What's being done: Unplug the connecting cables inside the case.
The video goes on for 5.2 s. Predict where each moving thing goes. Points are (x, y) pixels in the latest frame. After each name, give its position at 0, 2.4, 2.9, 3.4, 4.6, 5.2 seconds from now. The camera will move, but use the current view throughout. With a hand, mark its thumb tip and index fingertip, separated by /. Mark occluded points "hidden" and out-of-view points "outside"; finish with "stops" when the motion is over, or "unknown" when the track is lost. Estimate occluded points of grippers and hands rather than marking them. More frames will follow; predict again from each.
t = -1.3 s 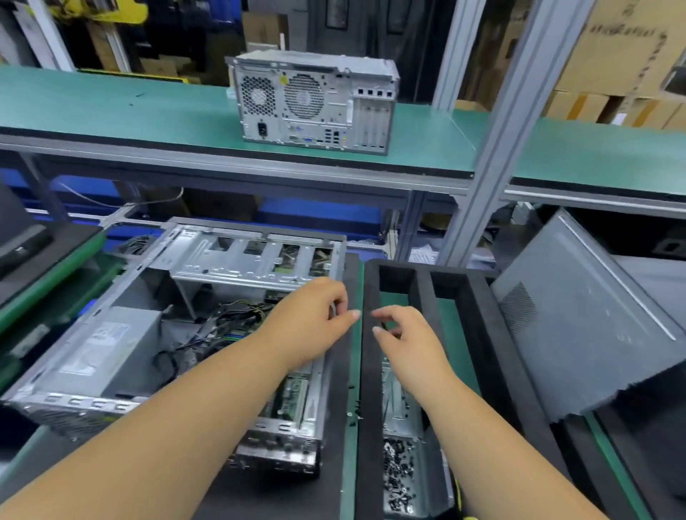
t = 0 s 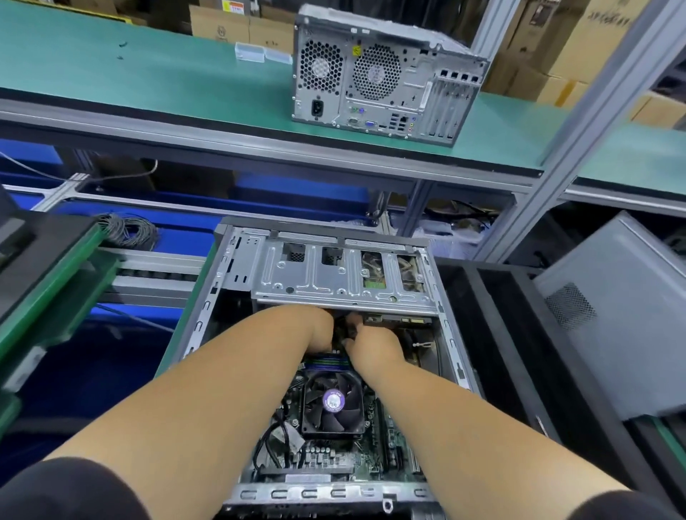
right hand: (344, 337)/(351, 324) (352, 337)/(353, 322) (356, 339)/(352, 329) (350, 340)/(348, 322) (340, 344)/(327, 343) (331, 344)/(330, 343)

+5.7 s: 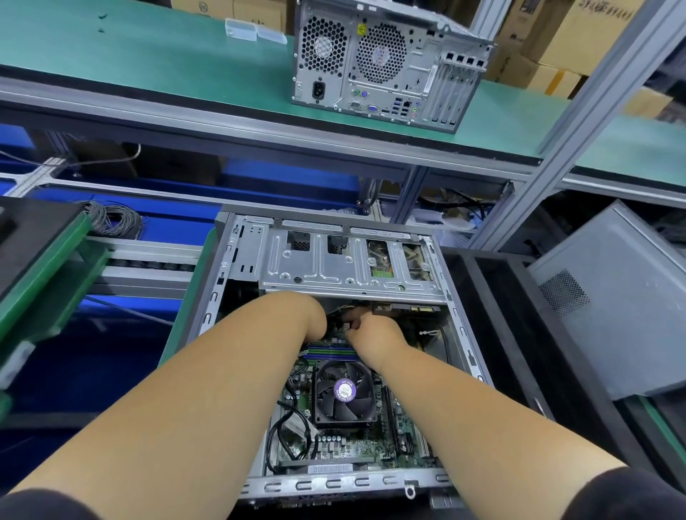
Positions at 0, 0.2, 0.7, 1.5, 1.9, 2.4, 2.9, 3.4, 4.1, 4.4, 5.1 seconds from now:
black SATA data cable: hidden hidden hidden hidden hidden (331, 325) (368, 304) (369, 291) (569, 297) (513, 301) (463, 304)
left hand: (307, 328)/(299, 337) (309, 338)/(305, 343) (306, 339)/(302, 344) (303, 339)/(299, 345) (308, 339)/(307, 336) (319, 337)/(319, 329) (334, 372)/(315, 350) (377, 275)/(359, 291) (568, 240)/(572, 258) (529, 281)/(510, 274) (479, 300)/(480, 296)
right hand: (349, 327)/(355, 326) (352, 330)/(353, 324) (351, 333)/(346, 322) (343, 321)/(345, 314) (331, 324)/(342, 333) (332, 323)/(338, 319) (383, 278)/(384, 275) (389, 313)/(393, 255) (521, 301)/(539, 248) (502, 309)/(509, 300) (457, 313)/(467, 303)

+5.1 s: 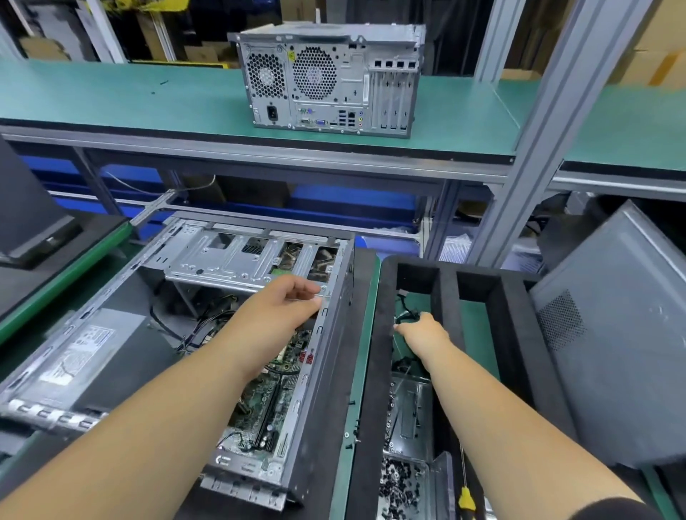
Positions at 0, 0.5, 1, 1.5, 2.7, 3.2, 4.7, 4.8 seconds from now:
black SATA data cable: (405, 316) (399, 340) stops
left hand: (318, 295)/(322, 291) (265, 311)/(276, 305) (241, 330)/(236, 304) (257, 338)/(266, 330) (262, 312)/(274, 311) stops
right hand: (393, 324)/(420, 317) (355, 291)/(349, 286) (255, 326)/(244, 331) (284, 348)/(294, 341) (294, 326)/(300, 321) (292, 326)/(299, 315) (294, 316)/(302, 307) (293, 318)/(299, 311)

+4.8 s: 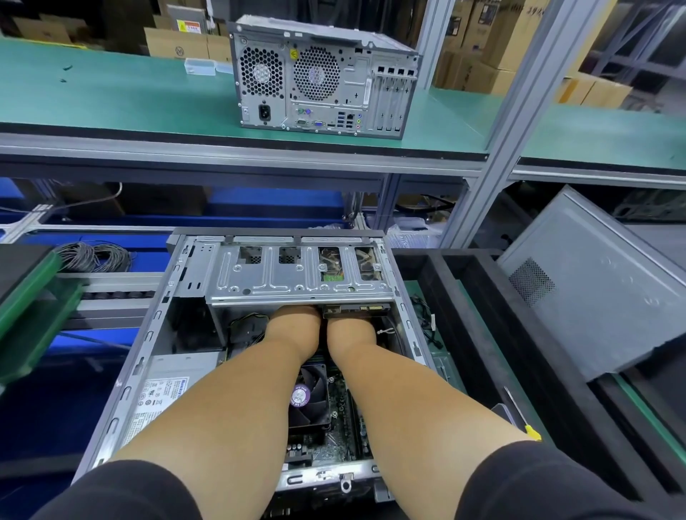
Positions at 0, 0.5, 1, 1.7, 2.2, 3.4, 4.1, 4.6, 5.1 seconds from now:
left hand: (303, 325)/(308, 324) (305, 322)/(311, 321) (304, 329)/(309, 323) (266, 342)/(286, 336) (250, 349)/(249, 348) (253, 342)/(265, 352) (264, 350)/(270, 358) (264, 353)/(271, 360) (263, 350)/(269, 365)
right hand: (336, 323)/(334, 315) (339, 328)/(334, 325) (336, 339)/(332, 335) (338, 346)/(315, 336) (333, 349)/(327, 341) (260, 413)/(241, 413) (272, 447)/(267, 455) (267, 450)/(266, 460) (250, 436)/(246, 428)

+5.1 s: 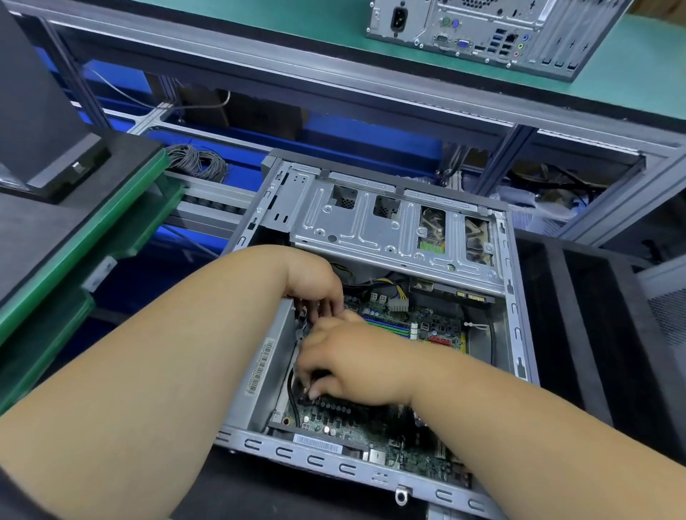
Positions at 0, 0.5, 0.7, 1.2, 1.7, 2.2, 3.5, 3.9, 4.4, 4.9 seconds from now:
black cable with white label: (304, 384) (313, 370) stops
left hand: (335, 305)/(337, 321) (335, 313)/(339, 330) (335, 301)/(344, 315) (387, 317)/(398, 331) (384, 331)/(397, 343) (385, 327)/(398, 338) (482, 466)/(478, 427) (466, 451)/(459, 431) (441, 393)/(452, 395) (449, 327)/(432, 339)
right hand: (306, 392)/(304, 381) (351, 333)/(338, 337) (369, 380)/(362, 386) (415, 437)/(390, 423) (402, 419)/(411, 427) (403, 423)/(416, 429) (446, 278)/(433, 264) (446, 284)/(429, 264) (497, 273)/(471, 252) (544, 250)/(509, 235)

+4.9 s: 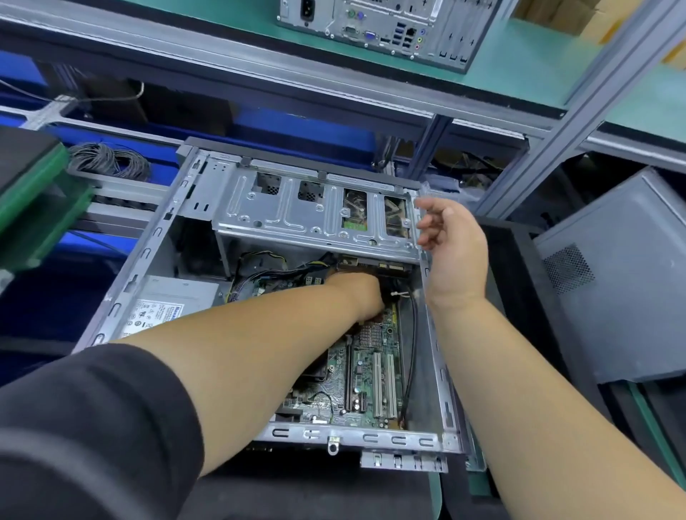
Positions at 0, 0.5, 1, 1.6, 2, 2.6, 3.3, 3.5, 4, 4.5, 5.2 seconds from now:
left hand: (380, 299)/(366, 312) (398, 278)/(386, 263) (404, 280)/(396, 256) (370, 314)/(364, 288) (295, 296)/(291, 292) (257, 303)/(254, 306) (259, 293)/(245, 294) (260, 292)/(240, 299) (229, 286)/(224, 287) (230, 291)/(242, 293) (227, 282)/(256, 281)
right hand: (444, 217)/(415, 206) (425, 214)/(397, 212) (421, 218)/(397, 227) (420, 217)/(394, 225) (356, 255)/(341, 264) (331, 333)/(319, 314) (309, 352)/(301, 302) (308, 333)/(302, 306) (241, 321)/(249, 318) (254, 305)/(260, 311) (248, 309)/(247, 305)

